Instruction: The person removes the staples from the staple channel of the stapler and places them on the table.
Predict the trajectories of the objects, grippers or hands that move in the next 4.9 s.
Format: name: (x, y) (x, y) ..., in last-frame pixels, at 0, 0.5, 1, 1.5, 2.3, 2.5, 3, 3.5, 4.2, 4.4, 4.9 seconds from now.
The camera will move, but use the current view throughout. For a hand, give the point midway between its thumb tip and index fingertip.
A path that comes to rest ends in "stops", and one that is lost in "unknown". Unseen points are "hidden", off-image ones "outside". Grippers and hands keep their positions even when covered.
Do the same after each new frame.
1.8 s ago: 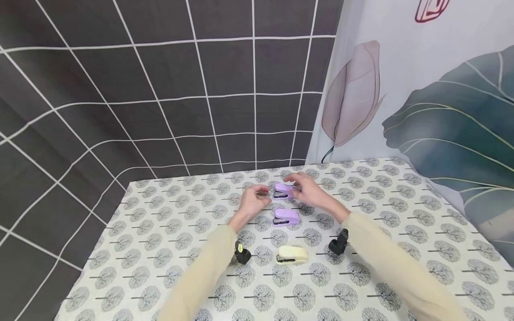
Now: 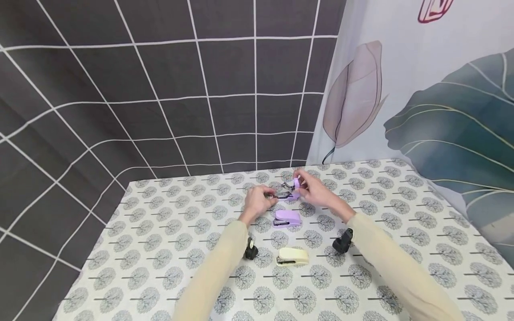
purple mini stapler: (290, 192) (292, 193) (294, 194) (295, 194) (291, 197) (284, 197) (304, 188) stops
right hand: (299, 187) (306, 187) (311, 189) (312, 192) (305, 186) (295, 192) (291, 198) (288, 199) stops

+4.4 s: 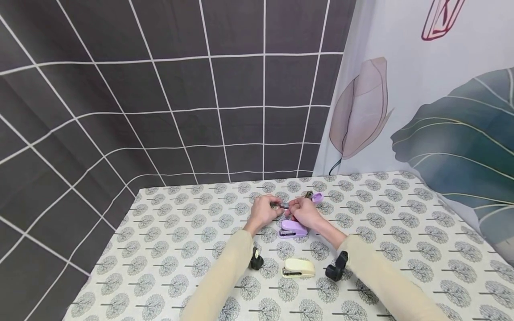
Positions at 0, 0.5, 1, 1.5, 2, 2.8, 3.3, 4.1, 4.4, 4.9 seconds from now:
purple mini stapler: (311, 197) (312, 197) (312, 197) (313, 197) (290, 206) (303, 203) stops
strip of staples: hidden hidden hidden (293, 201) (298, 197) (332, 190) (343, 197) (336, 203) stops
right hand: (294, 208) (292, 207) (291, 203) (292, 204) (297, 198) (328, 189) (339, 196) (333, 204) stops

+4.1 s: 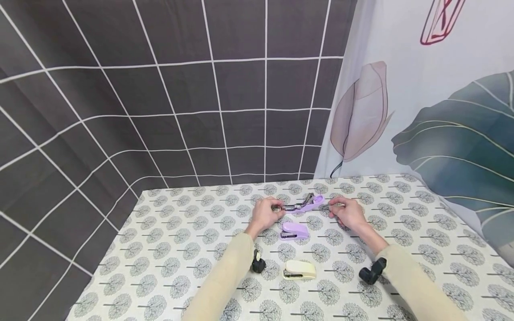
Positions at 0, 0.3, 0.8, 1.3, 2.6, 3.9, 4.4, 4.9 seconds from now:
left hand: (289, 210) (289, 211) (289, 210) (289, 210) (288, 233) stops
right hand: (334, 206) (334, 207) (333, 208) (334, 209) (300, 226) (288, 230) (293, 225) (305, 222)

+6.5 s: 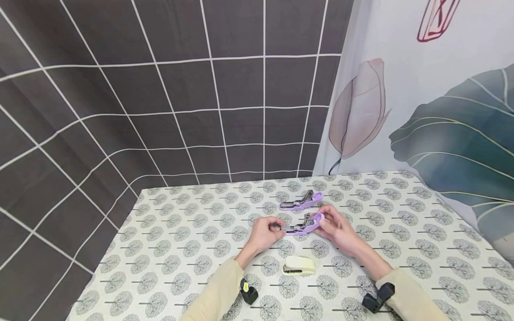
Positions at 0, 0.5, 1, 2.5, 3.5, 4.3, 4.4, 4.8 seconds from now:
purple mini stapler: (304, 227) (305, 227) (306, 227) (313, 221) stops
right hand: (321, 220) (326, 222) (332, 212) (295, 234) (294, 232) stops

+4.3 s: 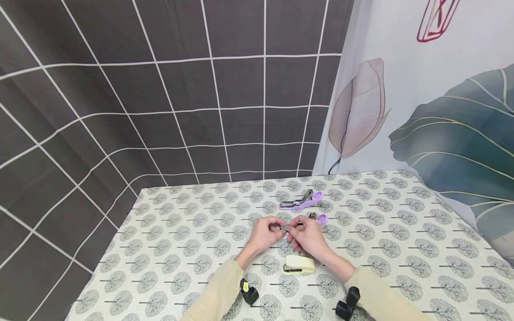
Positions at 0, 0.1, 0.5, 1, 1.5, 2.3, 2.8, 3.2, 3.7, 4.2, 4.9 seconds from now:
purple mini stapler: (316, 220) (316, 220) (317, 219) (317, 219) (315, 220) (300, 228) (306, 226) stops
strip of staples: hidden hidden (296, 227) (296, 227) (298, 224) (318, 215) (338, 210) (347, 213) (351, 221) (347, 226) (346, 229)
right hand: (292, 230) (292, 230) (292, 229) (292, 229) (295, 227) (312, 216) (332, 209) (342, 211) (346, 219) (343, 225) (342, 230)

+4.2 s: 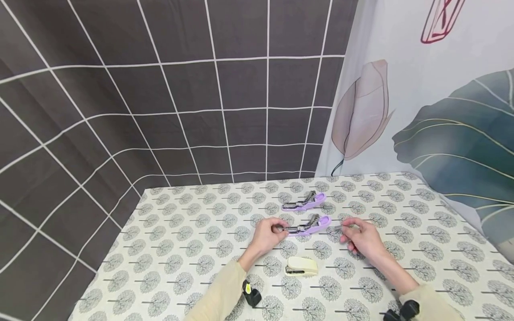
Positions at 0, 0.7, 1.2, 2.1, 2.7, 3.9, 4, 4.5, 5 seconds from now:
left hand: (292, 233) (291, 232) (291, 233) (282, 231) (292, 268) stops
right hand: (346, 227) (345, 231) (347, 233) (315, 262) (301, 268) (298, 267) stops

